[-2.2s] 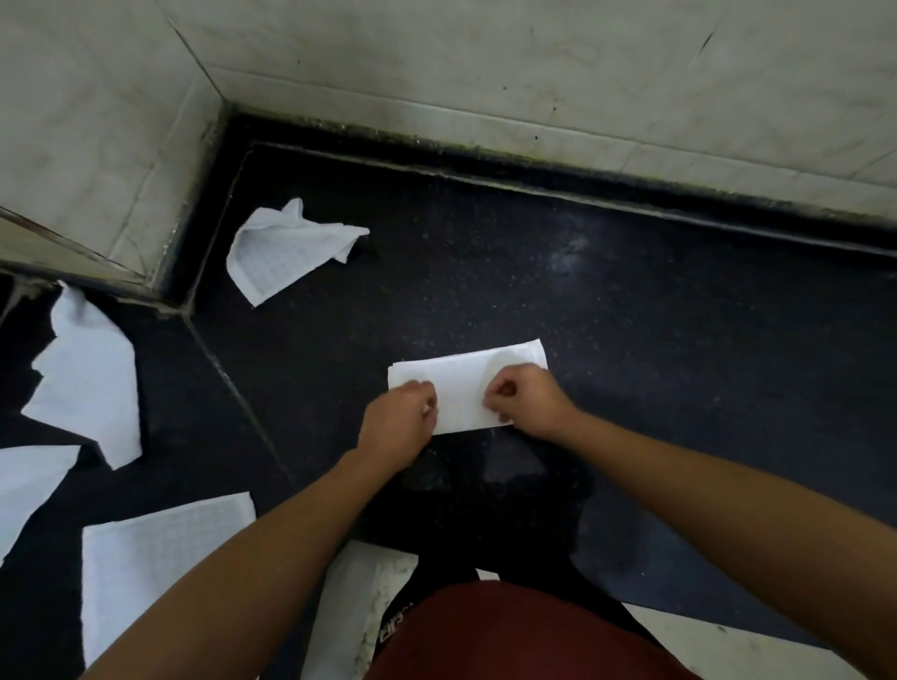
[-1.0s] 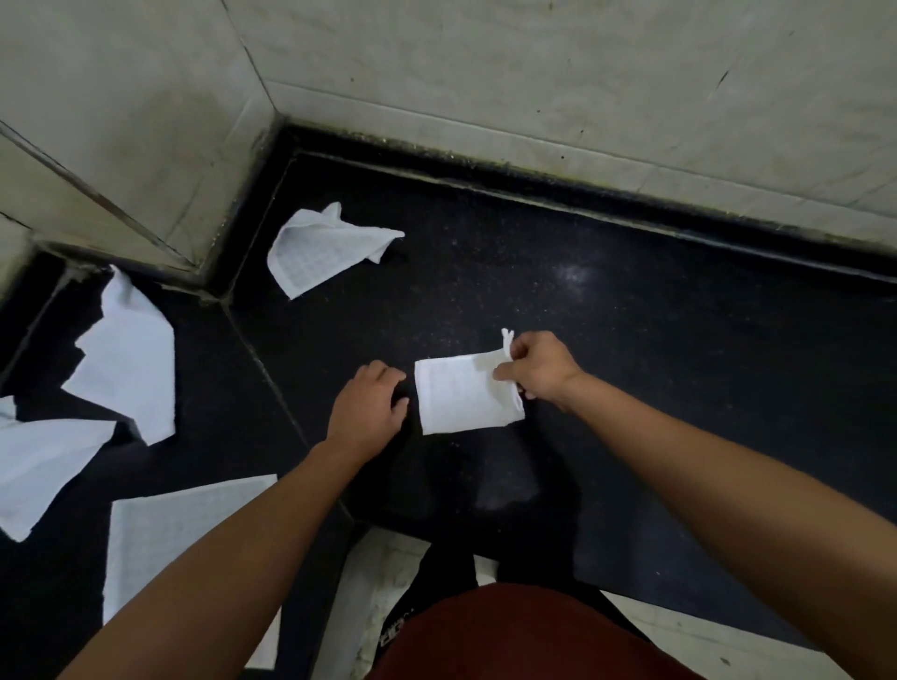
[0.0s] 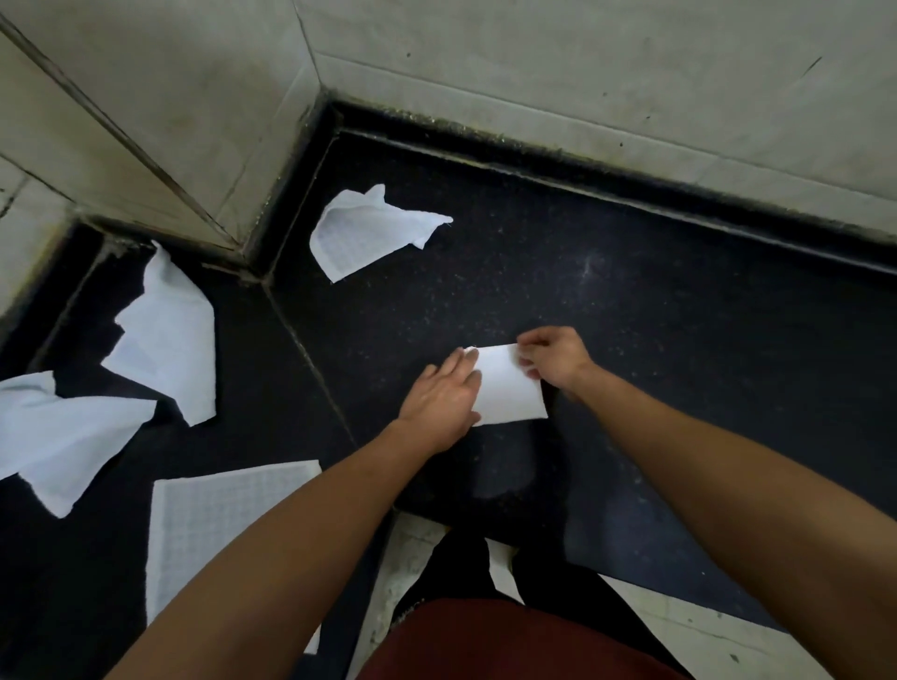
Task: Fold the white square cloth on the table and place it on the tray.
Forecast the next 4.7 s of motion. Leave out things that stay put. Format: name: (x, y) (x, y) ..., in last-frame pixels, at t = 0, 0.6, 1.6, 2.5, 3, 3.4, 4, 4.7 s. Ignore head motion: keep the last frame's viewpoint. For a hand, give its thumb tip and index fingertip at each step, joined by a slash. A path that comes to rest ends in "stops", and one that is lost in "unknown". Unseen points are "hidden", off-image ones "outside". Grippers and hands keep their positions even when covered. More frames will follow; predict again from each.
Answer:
white square cloth: (505, 384) (506, 385) (626, 430) outside outside outside outside outside
left hand: (479, 406)/(477, 365) (479, 384)/(477, 352) (594, 389)/(593, 364) outside outside outside outside outside
right hand: (524, 350)/(518, 346) (551, 386)/(551, 378) (649, 423)/(661, 421) outside outside outside outside outside

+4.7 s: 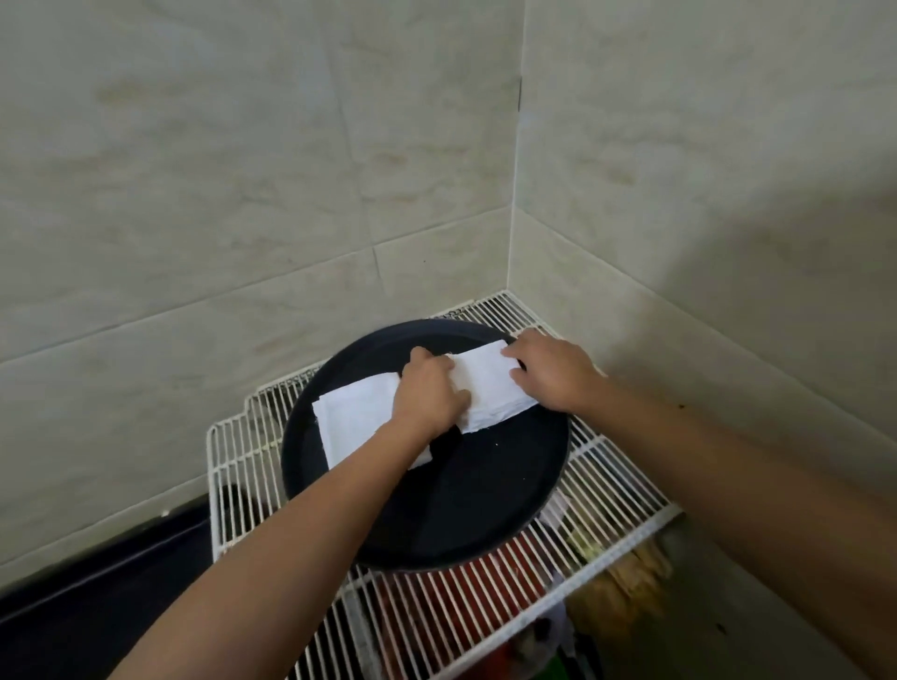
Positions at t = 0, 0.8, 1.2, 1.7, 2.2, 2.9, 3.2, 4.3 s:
white square cloth: (492, 383) (490, 397) (502, 423) hidden hidden hidden hidden hidden
left hand: (464, 391)/(448, 362) (413, 404)/(399, 385) outside unknown
right hand: (516, 365)/(503, 347) (494, 364)/(485, 346) (208, 560)/(213, 529) unknown

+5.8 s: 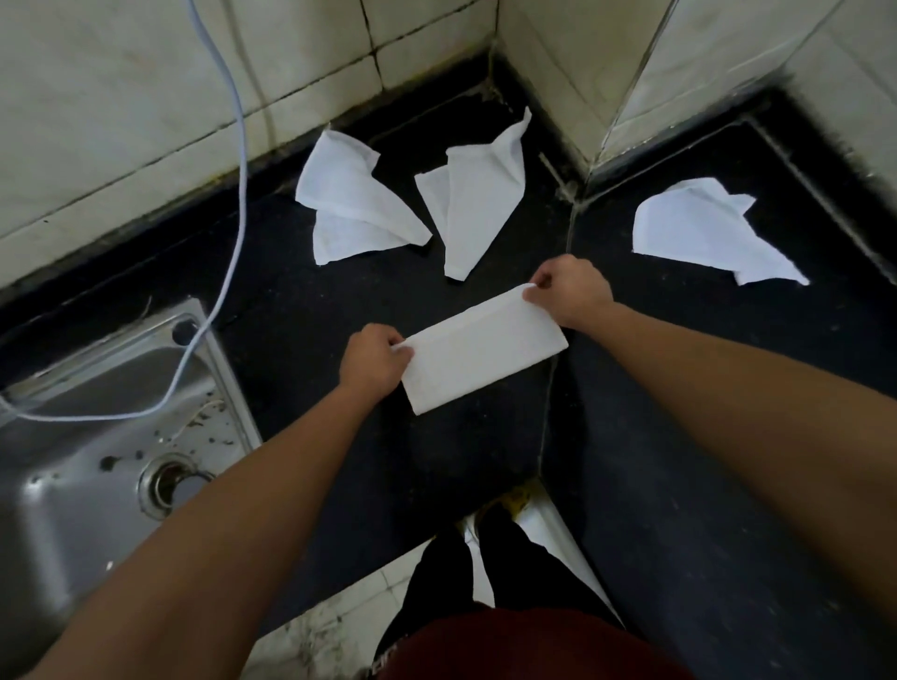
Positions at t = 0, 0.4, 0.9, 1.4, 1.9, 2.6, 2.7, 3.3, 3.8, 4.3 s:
white square cloth: (481, 348) (481, 352) (478, 349) (481, 349) (433, 367) (433, 365) (438, 360) (441, 363) (440, 366) (484, 401)
left hand: (406, 346)/(405, 353) (416, 347)/(403, 340) (387, 341)/(382, 329) (439, 397)/(432, 348) (352, 386)/(336, 366) (395, 384)/(399, 368) (415, 379)/(418, 357) (416, 396)/(414, 369) (403, 365)/(402, 339) (449, 389)/(451, 379)
right hand: (527, 291)/(529, 289) (514, 301)/(516, 275) (523, 306)/(542, 288) (534, 323)/(551, 325) (424, 355)/(434, 342) (458, 327)/(452, 331) (455, 331)/(450, 329) (486, 381)/(485, 387) (455, 357)/(464, 359) (509, 393)/(502, 388)

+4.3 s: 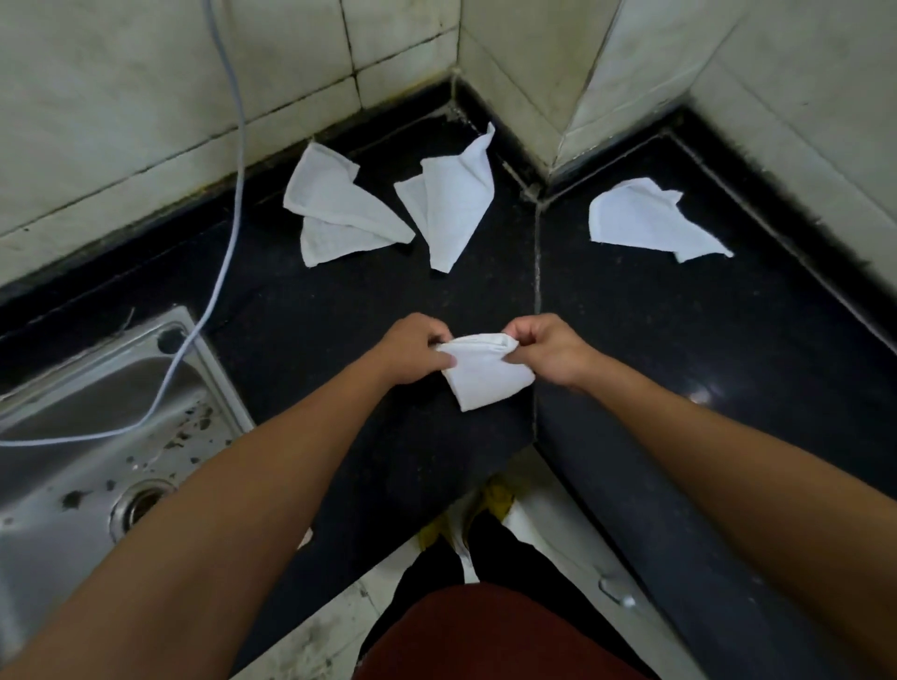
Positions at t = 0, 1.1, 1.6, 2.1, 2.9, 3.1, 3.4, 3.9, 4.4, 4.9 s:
white square cloth: (485, 370) outside outside hidden hidden hidden hidden hidden hidden hidden
left hand: (451, 364)/(452, 355) outside outside outside unknown
right hand: (507, 361)/(502, 355) outside outside unknown

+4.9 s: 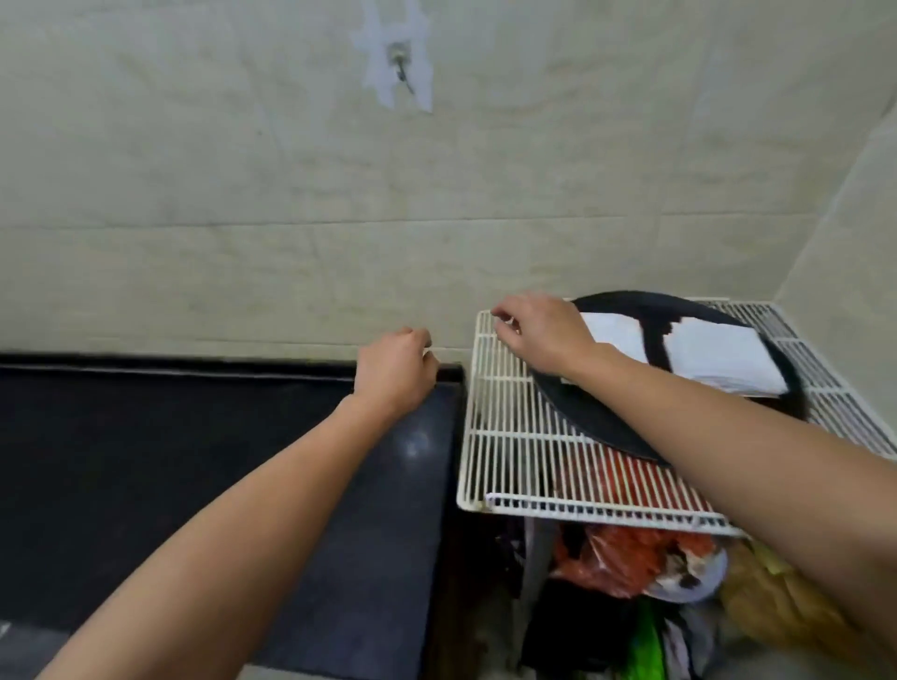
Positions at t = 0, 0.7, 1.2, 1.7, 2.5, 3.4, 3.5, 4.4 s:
left hand: (429, 349)/(423, 343) outside outside outside outside outside outside outside
right hand: (497, 317)/(493, 310) (22, 596)/(32, 576) outside outside outside outside outside outside

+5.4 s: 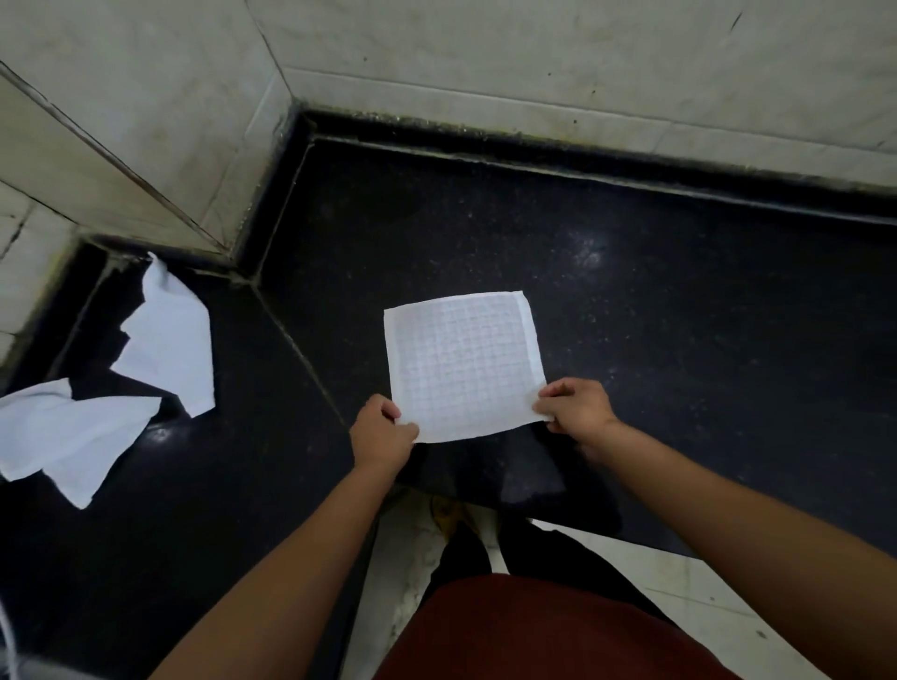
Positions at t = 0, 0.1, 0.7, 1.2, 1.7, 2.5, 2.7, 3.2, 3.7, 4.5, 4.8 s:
white square cloth: (464, 366) (467, 370) (464, 348) (463, 349) (463, 350) (451, 346) (430, 349) (429, 342) (422, 348) (427, 334) (433, 340)
left hand: (410, 431)/(399, 421) (417, 437)/(407, 431) (391, 343)/(381, 359) (391, 338)/(378, 328) (415, 379)/(406, 349) (378, 370)/(367, 345) (347, 372)/(336, 348) (310, 395)/(302, 375) (392, 390)/(398, 364) (393, 362)/(395, 358) (390, 331)/(386, 325)
right hand: (535, 407)/(540, 402) (537, 411)/(539, 407) (524, 320)/(536, 338) (519, 309)/(531, 304) (527, 340)/(532, 335) (488, 325)/(491, 315) (436, 339)/(450, 306) (374, 369)/(387, 340) (442, 385)/(438, 372) (461, 356)/(450, 337) (463, 323)/(466, 317)

